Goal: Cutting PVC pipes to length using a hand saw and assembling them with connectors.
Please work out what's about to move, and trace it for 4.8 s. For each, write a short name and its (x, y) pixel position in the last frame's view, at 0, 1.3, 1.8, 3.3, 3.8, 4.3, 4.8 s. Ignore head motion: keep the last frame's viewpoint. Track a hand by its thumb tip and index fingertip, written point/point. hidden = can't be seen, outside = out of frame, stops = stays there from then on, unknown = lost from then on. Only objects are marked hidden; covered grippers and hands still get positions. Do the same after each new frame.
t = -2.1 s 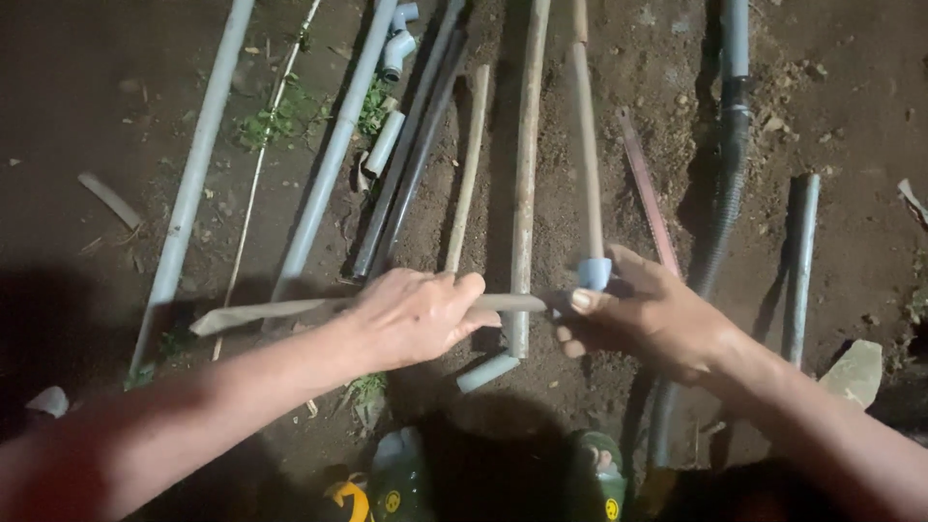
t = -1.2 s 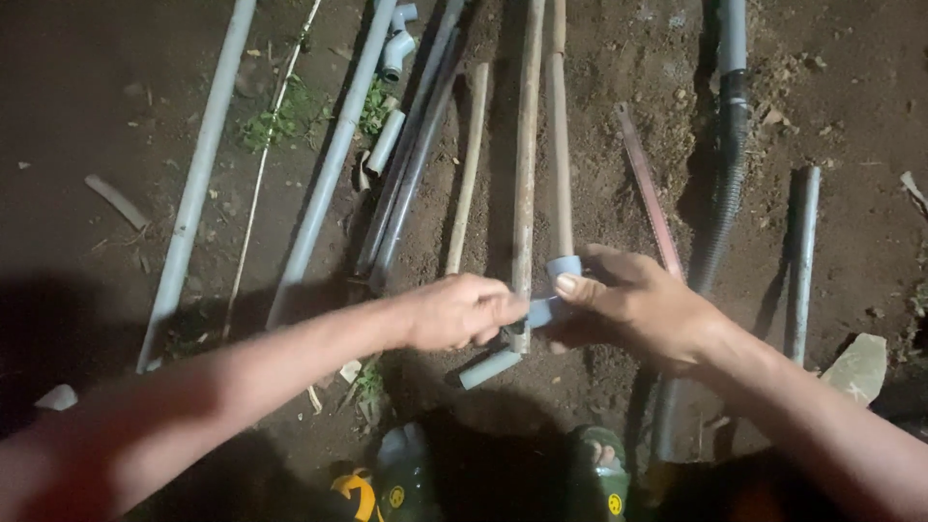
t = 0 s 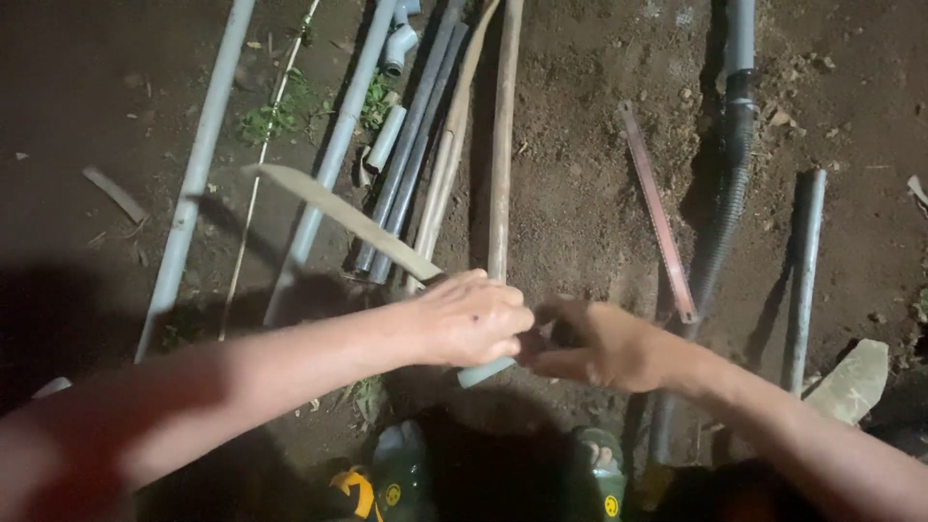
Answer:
beige pipe with bent tip: (389, 246) (386, 252) (529, 335) (382, 276) (358, 309) (355, 300) (515, 164)
blue elbow connector: (534, 342) (576, 319) (566, 336) (562, 340) (564, 355) (533, 362) (564, 324)
left hand: (512, 336)/(504, 331) (515, 308)/(505, 295) (524, 337)/(493, 358) (515, 346)/(491, 319) (517, 371)/(480, 355) (491, 355)/(462, 358) (497, 200)/(488, 188)
right hand: (527, 374)/(533, 341) (572, 334)/(586, 307) (579, 327)/(581, 303) (562, 375)/(557, 360) (556, 378)/(552, 365) (531, 373)/(545, 360) (540, 358)/(545, 354)

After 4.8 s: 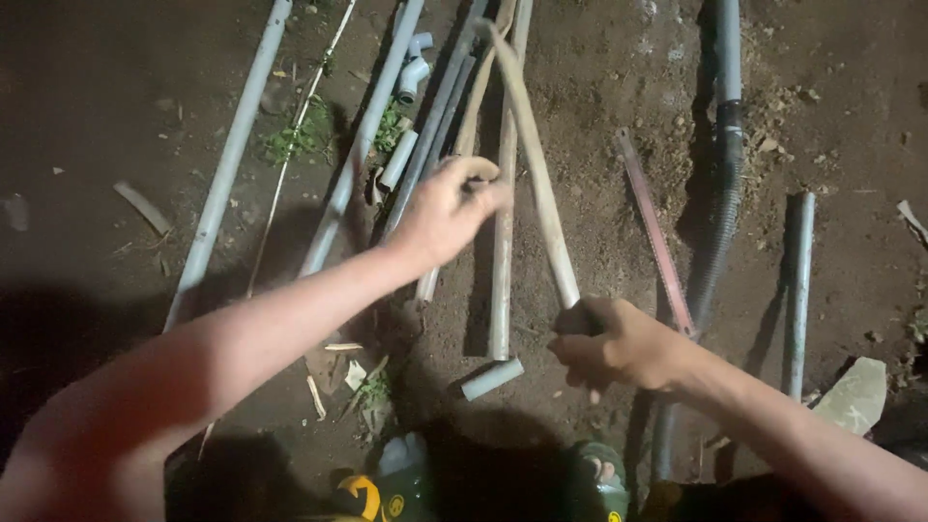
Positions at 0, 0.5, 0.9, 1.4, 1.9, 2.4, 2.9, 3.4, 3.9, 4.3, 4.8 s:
beige pipe with bent tip: (536, 167) (554, 103) (564, 70) (500, 70) (450, 121) (479, 87) (498, 204) (509, 211) (512, 210) (534, 220) (538, 224)
blue elbow connector: (577, 322) (573, 301) (557, 305) (528, 276) (500, 322) (521, 357) (542, 392) (551, 393) (546, 391) (501, 389) (494, 385)
left hand: (517, 198)/(509, 188) (550, 128)/(591, 138) (538, 13)/(581, 58) (497, 77)/(528, 110) (407, 26)/(461, 46) (456, 42)/(495, 83) (466, 45)/(501, 54) (463, 49)/(504, 54) (479, 65)/(522, 71) (548, 127)/(574, 138) (569, 129)/(593, 139)
right hand: (553, 353)/(557, 351) (548, 321)/(545, 306) (528, 310)/(528, 284) (509, 290)/(513, 275) (475, 330)/(481, 312) (466, 252)/(480, 257) (480, 258)/(494, 251) (491, 243)/(500, 240) (493, 233)/(509, 223) (513, 236)/(523, 228) (521, 239)/(531, 223)

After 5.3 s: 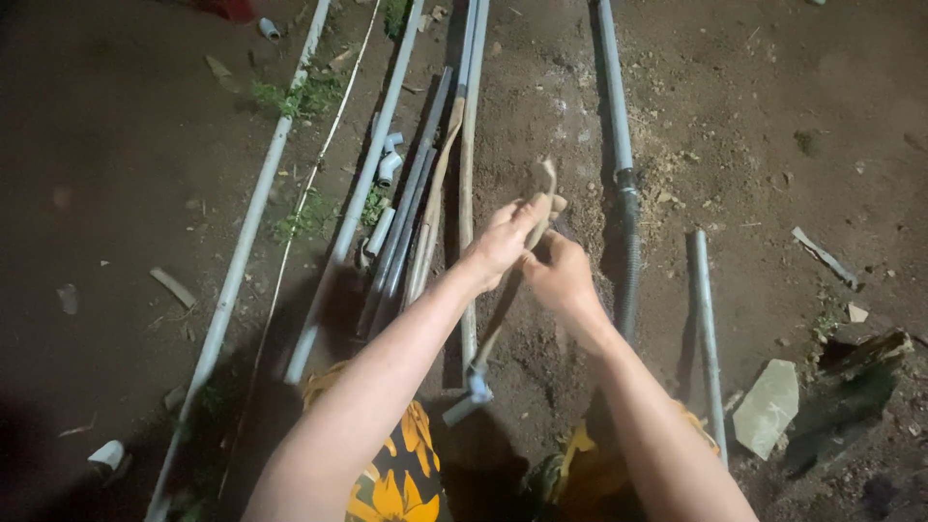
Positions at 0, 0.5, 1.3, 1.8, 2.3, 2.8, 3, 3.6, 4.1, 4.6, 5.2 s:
beige pipe with bent tip: (522, 261) (541, 251) (556, 235) (568, 226) (564, 231) (559, 231) (561, 231) (553, 233) (553, 234) (546, 241) (565, 215)
blue elbow connector: (478, 386) (476, 336) (469, 327) (462, 333) (455, 339) (459, 339) (460, 339) (465, 339) hidden hidden hidden
left hand: (549, 193)/(563, 208) (569, 237)/(574, 228) (576, 230)/(577, 215) (566, 230)/(567, 232) (571, 229)/(558, 239) (581, 223)/(572, 237) (577, 225)/(571, 234) (569, 212)/(574, 212) (560, 223)/(551, 234) (570, 222)/(575, 215) (527, 238)/(533, 230)
right hand: (516, 255)/(527, 247) (542, 238)/(547, 228) (551, 223)/(551, 220) (562, 224)/(576, 215) (553, 223)/(567, 225) (553, 222)/(565, 223) (555, 220)/(567, 221) (551, 212)/(562, 211) (563, 210)/(569, 214) (546, 217)/(564, 221) (643, 176)/(631, 186)

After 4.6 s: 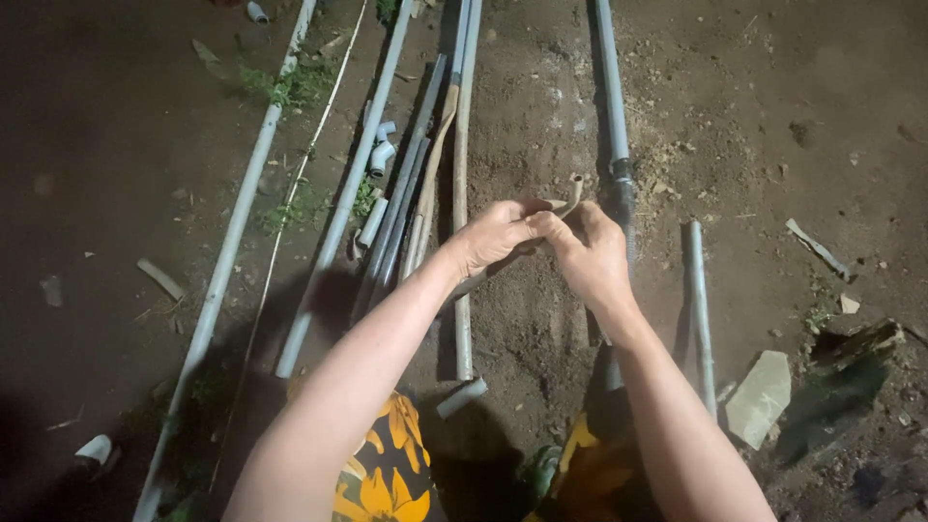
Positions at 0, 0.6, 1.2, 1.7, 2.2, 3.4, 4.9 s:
beige pipe with bent tip: (534, 239) (553, 214) (569, 209) (577, 211) (628, 192) (685, 175) (320, 184)
blue elbow connector: hidden hidden (454, 292) (455, 288) (457, 285) (500, 273) (317, 332)
left hand: (558, 222)/(563, 215) (515, 236)/(521, 229) (564, 226)/(560, 214) (570, 226)/(564, 217) (547, 227)/(542, 239) (547, 236)/(537, 255) (302, 274)/(324, 281)
right hand: (535, 215)/(552, 220) (631, 178)/(619, 188) (534, 222)/(545, 222) (543, 217)/(548, 220) (582, 201)/(576, 216) (593, 197)/(587, 210) (566, 298)/(579, 279)

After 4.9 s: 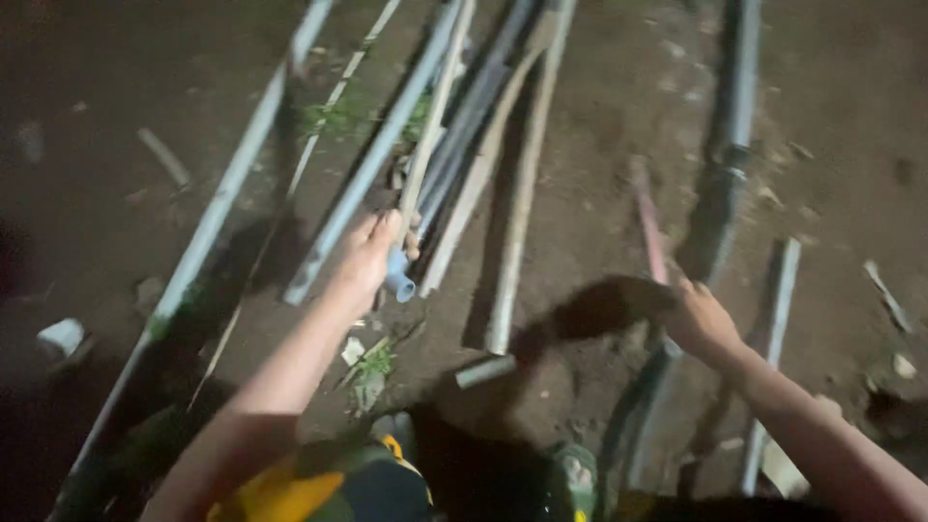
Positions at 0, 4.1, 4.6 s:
beige pipe with bent tip: (435, 116) (500, 215) (500, 215)
blue elbow connector: (397, 276) (453, 288) (453, 288)
reddish hacksaw blade: (652, 239) hidden (714, 285)
short light grey pipe piece: hidden (462, 163) (439, 188)
left hand: (396, 212)/(413, 223) (444, 180)/(438, 158) (417, 176)/(414, 172)

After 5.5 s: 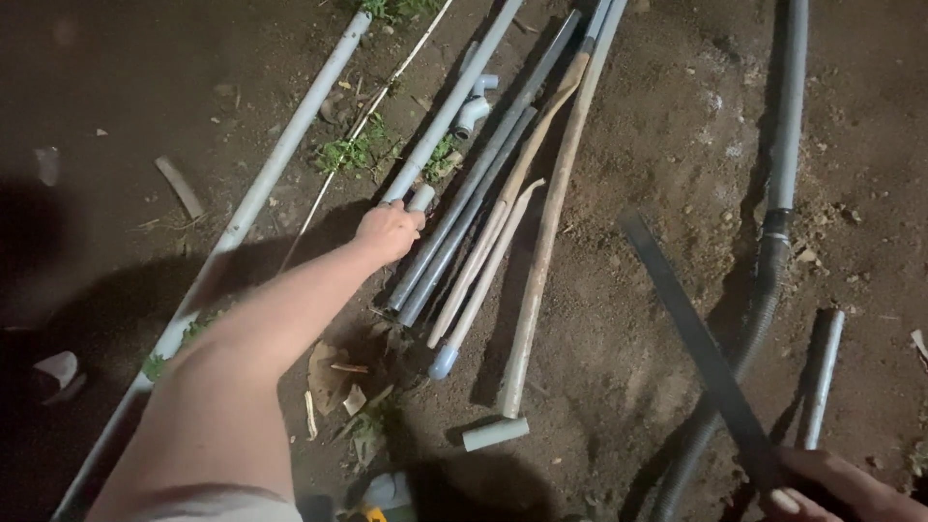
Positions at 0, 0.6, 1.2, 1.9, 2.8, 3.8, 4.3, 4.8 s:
beige pipe with bent tip: (490, 265) (490, 265) (490, 265) (490, 265) (485, 274) (561, 341) (603, 382) (500, 319)
blue elbow connector: (442, 361) (442, 361) (442, 361) (442, 361) (428, 367) hidden hidden (339, 308)
reddish hacksaw blade: (703, 352) (716, 360) (734, 325) (661, 326) (636, 339) stops
short light grey pipe piece: (418, 203) (482, 235) (467, 226) (671, 373) (650, 380) (776, 349) (703, 366) (709, 369)
left hand: (411, 230)/(413, 228) (464, 253)/(477, 221) (457, 256)/(454, 227) (632, 431)/(635, 383) (464, 330)/(460, 339) (500, 344)/(514, 326) (569, 385)/(587, 365) (513, 325)/(535, 305)
right hand: (786, 450)/(776, 475) (811, 514)/(779, 474) (795, 420)/(770, 407) (680, 414)/(657, 388) (655, 428)/(638, 378) (742, 374)/(752, 345) (685, 404)/(685, 390) (695, 407)/(694, 380)

